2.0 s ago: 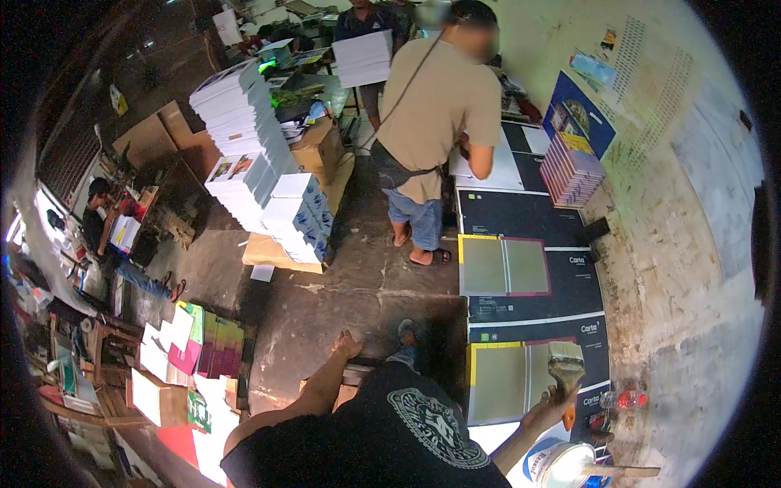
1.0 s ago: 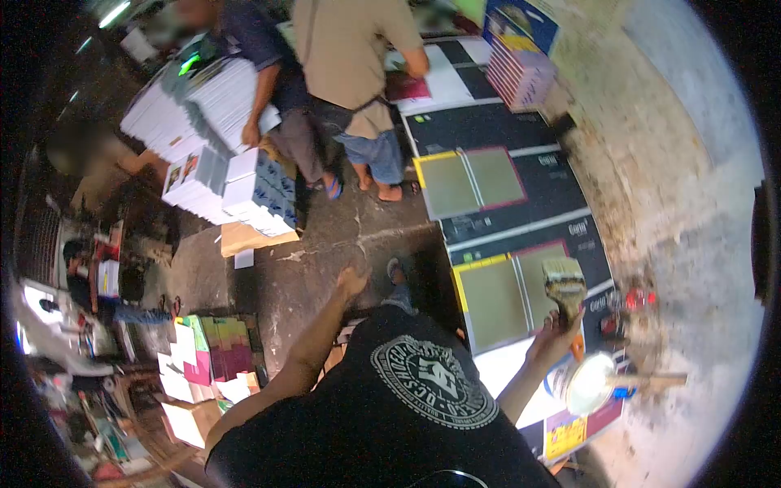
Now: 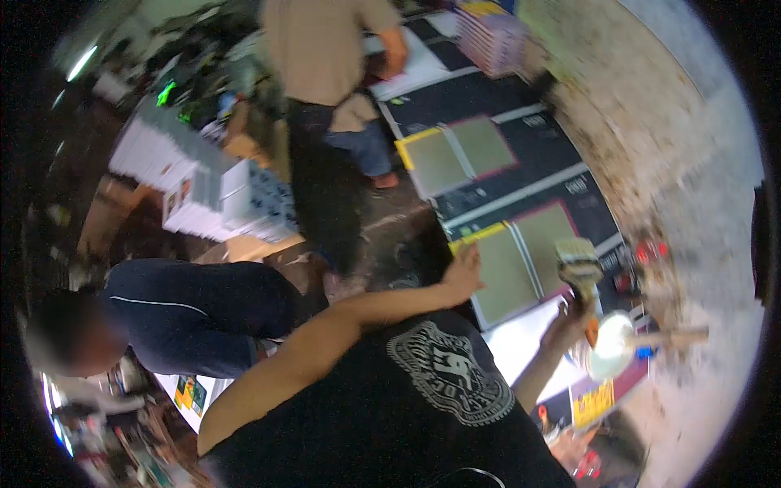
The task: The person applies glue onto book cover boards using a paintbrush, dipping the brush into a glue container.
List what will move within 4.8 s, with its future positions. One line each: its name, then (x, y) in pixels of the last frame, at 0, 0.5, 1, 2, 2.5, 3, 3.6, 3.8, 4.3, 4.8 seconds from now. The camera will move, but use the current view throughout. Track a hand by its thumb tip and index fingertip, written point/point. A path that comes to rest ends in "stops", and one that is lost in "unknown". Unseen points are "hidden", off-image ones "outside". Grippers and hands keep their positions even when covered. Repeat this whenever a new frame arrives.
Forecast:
wide paintbrush with orange handle: (582, 281) (577, 275) (572, 267) (561, 246) (569, 235) (681, 305) (663, 374) (650, 373) (625, 360) (629, 370)
left hand: (485, 287)/(477, 254) (485, 288)/(482, 264) (491, 283)/(483, 246) (452, 255)/(449, 243) (313, 284)/(314, 295) (361, 215)/(358, 219) (345, 275)/(333, 276) (355, 264)/(348, 262) (517, 230)/(505, 224) (460, 484)/(519, 474)
right hand: (592, 301)/(585, 287) (592, 292)/(586, 280) (588, 281)/(580, 270) (574, 253)/(567, 237) (587, 247)/(579, 238) (692, 313)/(686, 321) (677, 383)/(674, 381) (664, 370)/(656, 379) (635, 354)/(627, 370) (638, 368)/(633, 381)

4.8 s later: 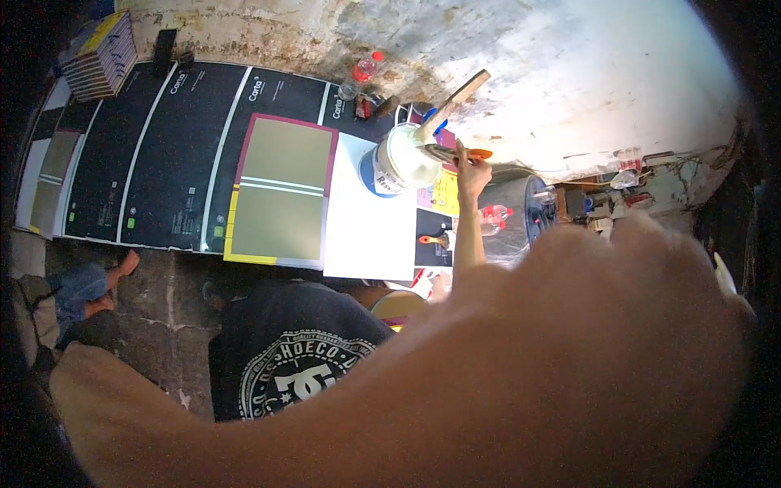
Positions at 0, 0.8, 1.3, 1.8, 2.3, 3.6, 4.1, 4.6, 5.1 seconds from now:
wide paintbrush with orange handle: (451, 154) (448, 157) (437, 150) (432, 157) (438, 128) (447, 272) (307, 218) (280, 217) (294, 222)
left hand: (540, 408)/(556, 356) (159, 206)/(153, 184) (179, 349)/(186, 355) (163, 329)/(171, 333) (161, 248)/(155, 238) (255, 94)/(260, 123) (248, 215)/(253, 202) (236, 211)/(241, 204) (237, 209)/(246, 206)
right hand: (457, 146)/(463, 156) (459, 147)/(461, 160) (443, 137)/(447, 150) (430, 131)/(440, 136) (428, 105)/(440, 111) (460, 274)/(456, 260) (293, 213)/(304, 216) (268, 220)/(279, 211) (287, 220)/(300, 222)

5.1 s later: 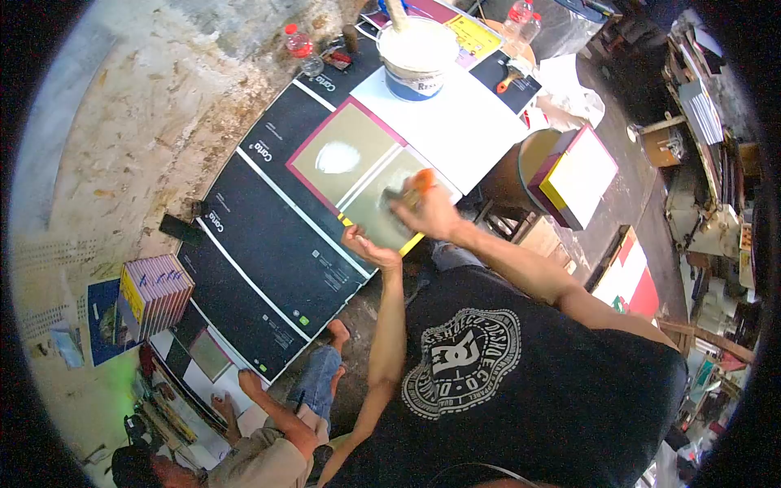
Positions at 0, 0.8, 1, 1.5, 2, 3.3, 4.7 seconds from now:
wide paintbrush with orange handle: (404, 198) (362, 124) (330, 135) (347, 102) (351, 69) (361, 154) (425, 195)
right hand: (398, 203)/(408, 193) (353, 138)/(359, 126) (325, 143)/(332, 134) (341, 107)/(346, 102) (345, 78)/(350, 70) (351, 163)/(362, 156) (419, 197)/(429, 188)

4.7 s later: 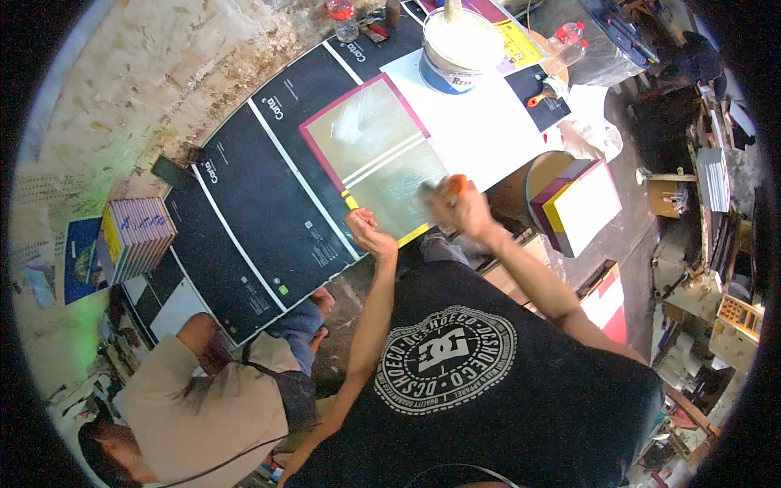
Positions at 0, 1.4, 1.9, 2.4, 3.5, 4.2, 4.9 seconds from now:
wide paintbrush with orange handle: (441, 194) (300, 75) (303, 114) (339, 90) (480, 146) (392, 181) (316, 177)
left hand: (354, 218)/(366, 213) (363, 214)/(367, 210) (364, 215)/(366, 209) (363, 215)/(369, 210) (369, 209)/(372, 207) (345, 80)/(344, 103) (364, 78)/(357, 91)
right hand: (434, 195)/(446, 188) (295, 87)/(305, 78) (309, 131)/(307, 117) (336, 96)/(339, 88) (468, 143)/(475, 147) (394, 189)/(381, 175) (325, 182)/(304, 173)

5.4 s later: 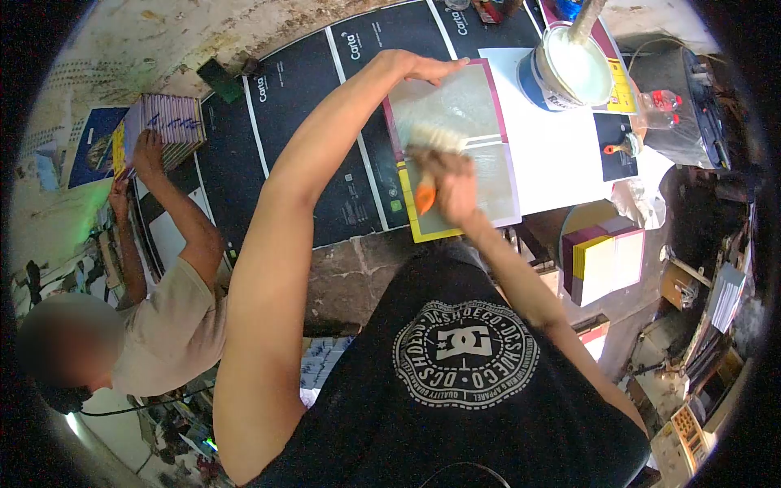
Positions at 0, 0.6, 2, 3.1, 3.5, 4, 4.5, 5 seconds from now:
wide paintbrush with orange handle: (431, 159) (401, 232) (413, 285) (457, 254) (472, 237) (545, 282) (491, 121) (412, 60)
left hand: (468, 67)/(455, 71) (469, 76)/(448, 77) (462, 93)/(439, 80) unknown
right hand: (433, 177)/(423, 154) (408, 232)/(389, 214) (418, 284)/(398, 270) (463, 262)/(446, 253) (479, 244)/(460, 237) (543, 289)/(536, 279) (490, 132)/(489, 116) (411, 64)/(417, 52)

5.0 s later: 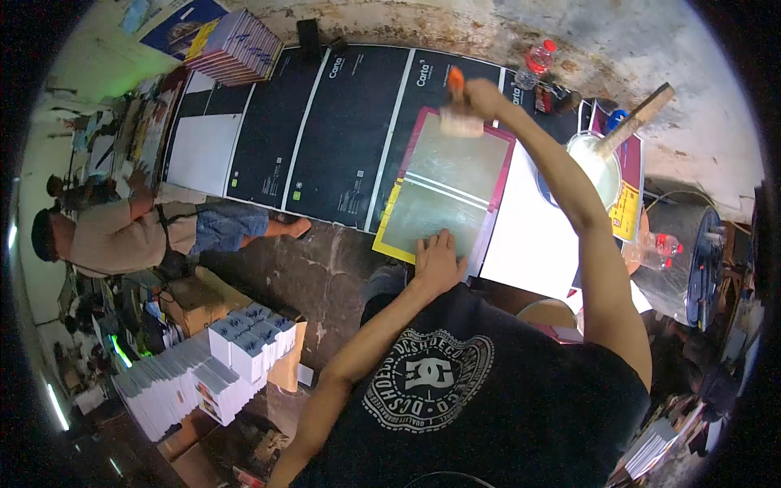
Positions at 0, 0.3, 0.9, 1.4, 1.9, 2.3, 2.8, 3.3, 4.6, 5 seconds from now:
wide paintbrush with orange handle: (459, 107) (435, 98) (414, 131) (436, 178) (565, 232) (551, 189) (407, 105) (446, 118) (606, 302) (624, 187)
book cover board with magenta and yellow edges: (447, 192) (447, 192) (447, 192) (447, 192) (446, 193) (427, 185) (422, 185) (430, 187) (311, 159) (311, 159)
left hand: (463, 259)/(448, 238) (464, 258)/(448, 240) (461, 261)/(446, 243) (428, 243)/(399, 215) (413, 176)/(388, 163) (399, 178)/(378, 153) (419, 249)/(420, 229) (380, 161)/(377, 157) (270, 144)/(266, 139) (281, 181)/(282, 174)
right hand: (456, 110)/(466, 103) (430, 104)/(437, 92) (407, 130)/(417, 123) (423, 174)/(437, 180) (565, 221)/(569, 234) (548, 181)/(555, 186) (405, 93)/(402, 87) (436, 115)/(451, 115) (614, 312)/(612, 307) (632, 180)/(636, 188)

